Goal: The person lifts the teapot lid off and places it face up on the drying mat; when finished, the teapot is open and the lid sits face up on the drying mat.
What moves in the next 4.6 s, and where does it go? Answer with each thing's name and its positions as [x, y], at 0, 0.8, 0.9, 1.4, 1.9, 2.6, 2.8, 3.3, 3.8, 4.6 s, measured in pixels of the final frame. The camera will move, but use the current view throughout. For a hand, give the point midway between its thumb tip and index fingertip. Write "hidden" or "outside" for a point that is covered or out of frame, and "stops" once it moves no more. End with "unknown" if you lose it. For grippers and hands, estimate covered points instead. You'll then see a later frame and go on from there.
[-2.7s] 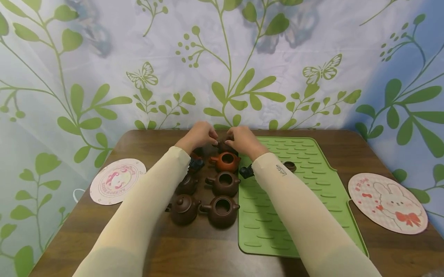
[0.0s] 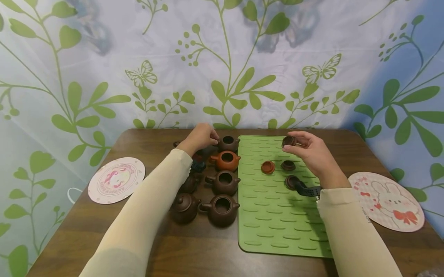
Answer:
dark brown teapot lid: [289, 142] [307, 163] [307, 165] stops
left hand: [221, 142] [221, 142] [221, 142] [221, 143] [221, 143] [220, 137] [216, 137] [187, 158] [168, 185] [172, 204]
right hand: [290, 140] [308, 163] [308, 166] [310, 169] [315, 163] [313, 156] [309, 155] [290, 153] [249, 160] [181, 202]

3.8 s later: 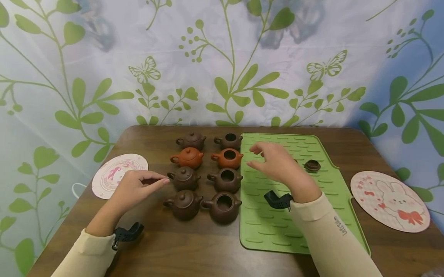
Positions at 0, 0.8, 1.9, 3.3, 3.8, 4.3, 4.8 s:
dark brown teapot lid: [183, 199] [183, 199] [181, 198] [182, 180] [207, 166] [253, 162] [262, 171]
left hand: [170, 182] [174, 200] [173, 204] stops
right hand: [251, 158] [182, 199] [181, 198] [183, 168] [206, 166] [250, 160] [261, 172]

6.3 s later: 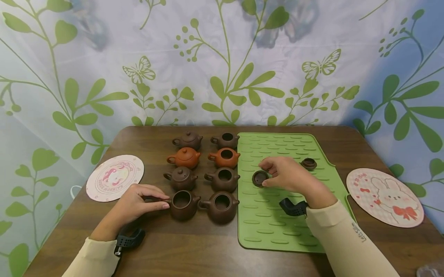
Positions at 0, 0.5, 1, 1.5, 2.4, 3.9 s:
left hand: [171, 204] [170, 203] [165, 185] [169, 172] [172, 174] [170, 177]
right hand: [264, 175] [263, 174] [257, 173] [232, 170] [188, 172] [181, 174]

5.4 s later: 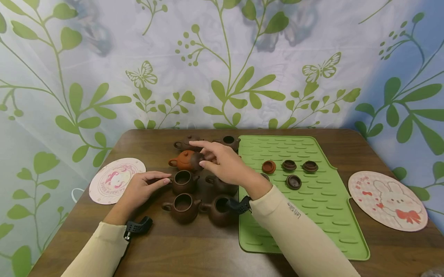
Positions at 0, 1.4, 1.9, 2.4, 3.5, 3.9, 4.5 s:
dark brown teapot lid: [197, 160] [278, 186] [283, 195] [284, 194] [287, 200] stops
left hand: [172, 179] [172, 180] [172, 180] [172, 180] [171, 180] [173, 179] [164, 168]
right hand: [198, 154] [277, 189] [283, 198] [283, 197] [274, 179] [258, 174] [226, 172]

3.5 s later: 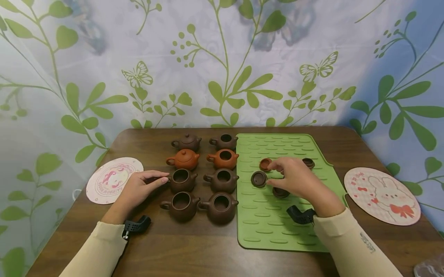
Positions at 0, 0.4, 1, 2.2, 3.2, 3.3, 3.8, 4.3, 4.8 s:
orange clay teapot lid: [185, 155] [185, 155] [185, 155] [185, 155] [178, 162] [178, 162] [178, 161] [179, 157] [184, 154]
left hand: [169, 178] [171, 177] [162, 167] [172, 162] stops
right hand: [271, 177] [255, 172] [224, 170] [181, 153] [181, 161] [181, 161] [179, 157] [182, 153] [189, 149]

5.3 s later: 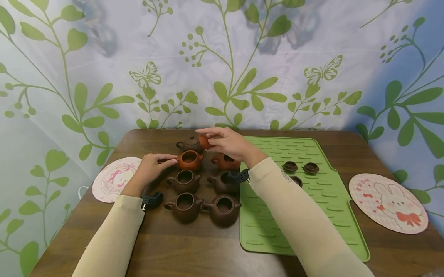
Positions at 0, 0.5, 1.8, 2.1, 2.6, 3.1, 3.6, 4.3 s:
orange clay teapot lid: [204, 142] [230, 133] [252, 163] [251, 164] stops
right hand: [205, 134] [230, 131] [253, 166] [252, 167] [252, 168] [252, 166] [252, 163] [250, 151]

